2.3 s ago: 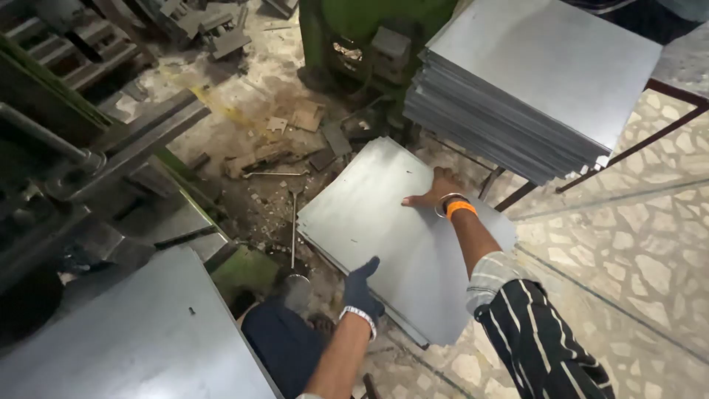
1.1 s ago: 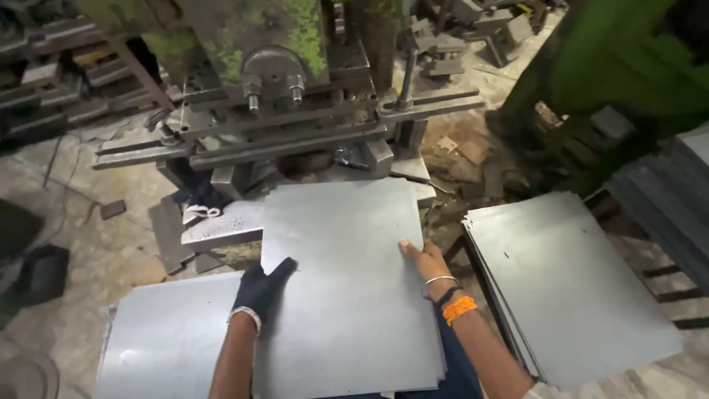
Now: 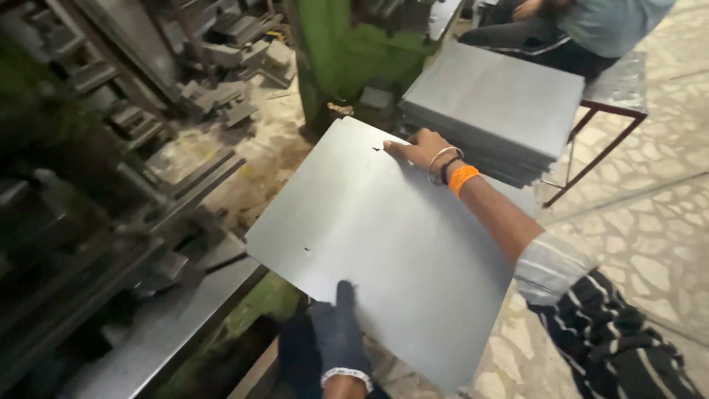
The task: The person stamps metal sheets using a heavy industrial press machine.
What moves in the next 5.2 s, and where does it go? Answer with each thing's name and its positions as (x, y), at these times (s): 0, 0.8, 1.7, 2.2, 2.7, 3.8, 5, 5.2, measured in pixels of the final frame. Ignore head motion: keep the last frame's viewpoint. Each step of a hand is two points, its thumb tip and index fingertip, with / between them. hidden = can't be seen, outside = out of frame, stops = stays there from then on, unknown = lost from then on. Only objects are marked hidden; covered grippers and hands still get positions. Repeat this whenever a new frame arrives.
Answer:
second bundle of punched metal sheets: (385, 249) (397, 246) stops
notched metal sheet: outside outside outside outside outside outside (149, 376) (145, 374)
left hand: (344, 285)/(338, 295) (365, 262)/(326, 266) outside/(185, 390) outside outside outside outside outside
right hand: (387, 147)/(412, 158) (416, 202)/(441, 192) outside/(196, 396) outside outside outside (182, 266)/(191, 269) (183, 267)/(193, 271)

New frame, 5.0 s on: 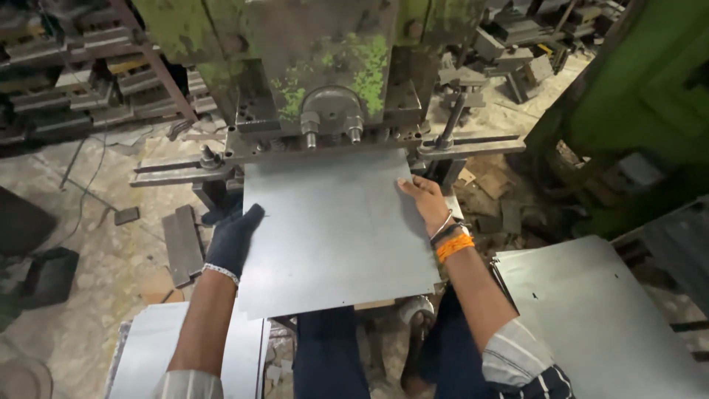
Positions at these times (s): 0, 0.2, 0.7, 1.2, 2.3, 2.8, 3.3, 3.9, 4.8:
notched metal sheet: (335, 231) (335, 228) (334, 224) (331, 222) (337, 329) (346, 323) (347, 322) (346, 339) (346, 339)
notched metal sheet: (183, 355) (183, 355) (183, 355) (183, 355) (183, 355) (183, 355) (183, 355) (183, 355) outside
left hand: (259, 208)/(262, 205) (260, 206)/(263, 203) (262, 203)/(263, 205) (259, 203)/(264, 201) (257, 337)/(265, 318) (275, 315)/(282, 307) (277, 312)/(284, 309) (175, 339)/(169, 332) (62, 381)/(54, 398)
right hand: (400, 178)/(400, 185) (400, 179)/(402, 188) (400, 178)/(396, 180) (397, 176)/(396, 181) (410, 297)/(405, 280) (411, 292)/(407, 281) (410, 293)/(409, 281) (203, 355)/(200, 338) (202, 362)/(204, 345)

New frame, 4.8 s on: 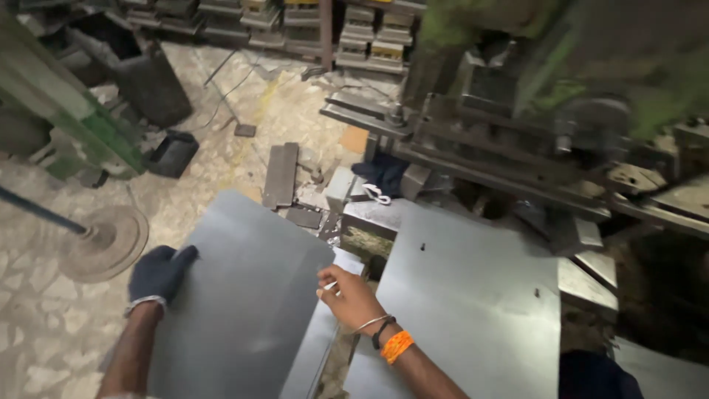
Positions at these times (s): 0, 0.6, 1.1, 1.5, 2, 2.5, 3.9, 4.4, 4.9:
notched metal sheet: (241, 305) (406, 297) (487, 247) (493, 222) (499, 222) (494, 220) (463, 315) stops
left hand: (194, 251)/(179, 261) (317, 264)/(325, 247) (410, 211)/(407, 205) (419, 171)/(419, 167) (427, 171)/(425, 164) (428, 171)/(425, 167) (392, 276)/(392, 264) (402, 278)/(393, 253) (361, 250)/(364, 245)
right hand: (319, 293)/(321, 279) (496, 311)/(484, 294) (576, 253)/(564, 245) (575, 212)/(565, 207) (577, 213)/(566, 207) (570, 211)/(564, 203) (540, 329)/(539, 304) (531, 319)/(532, 306) (454, 285)/(454, 266)

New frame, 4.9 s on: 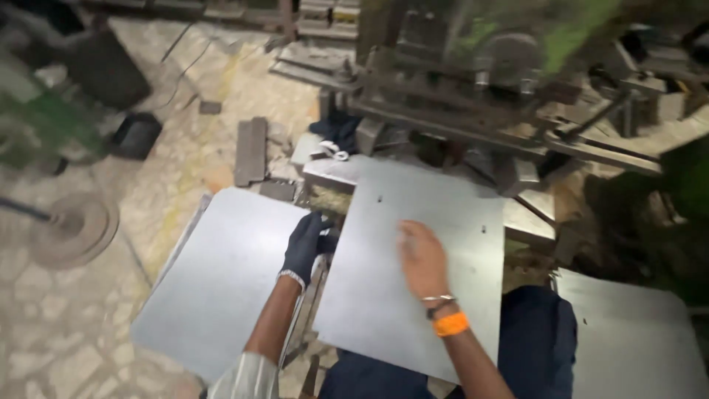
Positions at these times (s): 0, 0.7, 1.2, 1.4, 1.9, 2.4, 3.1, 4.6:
notched metal sheet: (227, 283) (220, 284) (179, 274) (202, 246) (415, 235) (441, 172) (443, 172) (437, 190)
left hand: (317, 219)/(322, 215) (191, 250)/(153, 248) (120, 232)/(107, 242) (108, 216)/(103, 239) (336, 219)/(339, 207) (374, 143)/(376, 143) (380, 136)/(380, 136) (370, 166)/(371, 154)
right hand: (405, 243)/(404, 225) (289, 273)/(283, 263) (309, 255)/(303, 242) (349, 258)/(335, 253) (496, 240)/(492, 221) (518, 159)/(508, 155) (515, 160)/(507, 153) (510, 190)/(508, 178)

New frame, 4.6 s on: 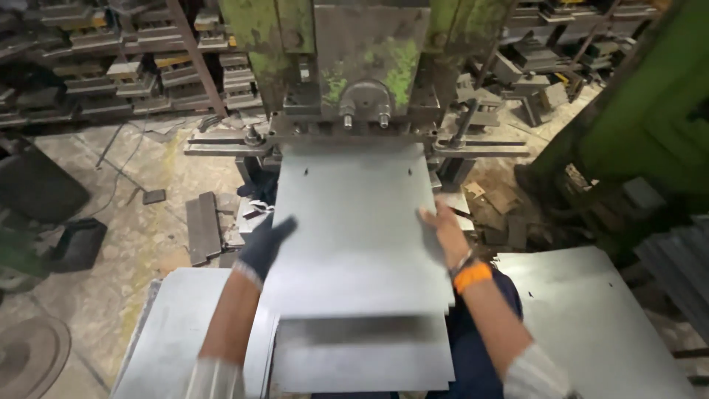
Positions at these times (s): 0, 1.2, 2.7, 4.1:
notched metal sheet: (354, 227) (346, 302) (366, 313) (366, 313)
notched metal sheet: (194, 335) (194, 335) (143, 341) (355, 229)
left hand: (294, 221)/(295, 209) (291, 274)/(275, 255) (45, 305)/(41, 333) (293, 216)/(297, 213)
right hand: (421, 210)/(421, 200) (391, 283)/(415, 248) (249, 313)/(245, 305) (426, 213)/(420, 204)

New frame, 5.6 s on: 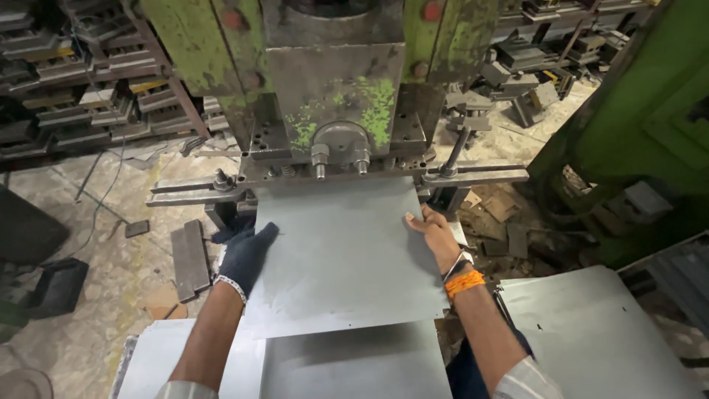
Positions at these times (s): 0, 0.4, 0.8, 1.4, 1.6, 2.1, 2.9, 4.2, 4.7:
notched metal sheet: (341, 255) (345, 258) (347, 252) (351, 349) (359, 340) (355, 339) (382, 335) stops
notched metal sheet: (183, 360) (183, 360) (183, 360) (183, 360) (183, 360) (183, 360) outside (206, 387) (354, 308)
left hand: (275, 229)/(275, 227) (274, 229)/(277, 226) (280, 230)/(284, 225) (274, 347)/(272, 327) (258, 322)/(245, 308) (296, 315)/(265, 288) (174, 348)/(151, 337) (108, 390)/(126, 372) (281, 294)/(283, 283)
right hand: (407, 216)/(403, 208) (407, 218)/(402, 211) (414, 224)/(411, 211) (427, 328)/(427, 306) (452, 315)/(456, 303) (408, 328)/(434, 292) (212, 384)/(241, 352) (280, 376)/(280, 348) (431, 274)/(423, 262)

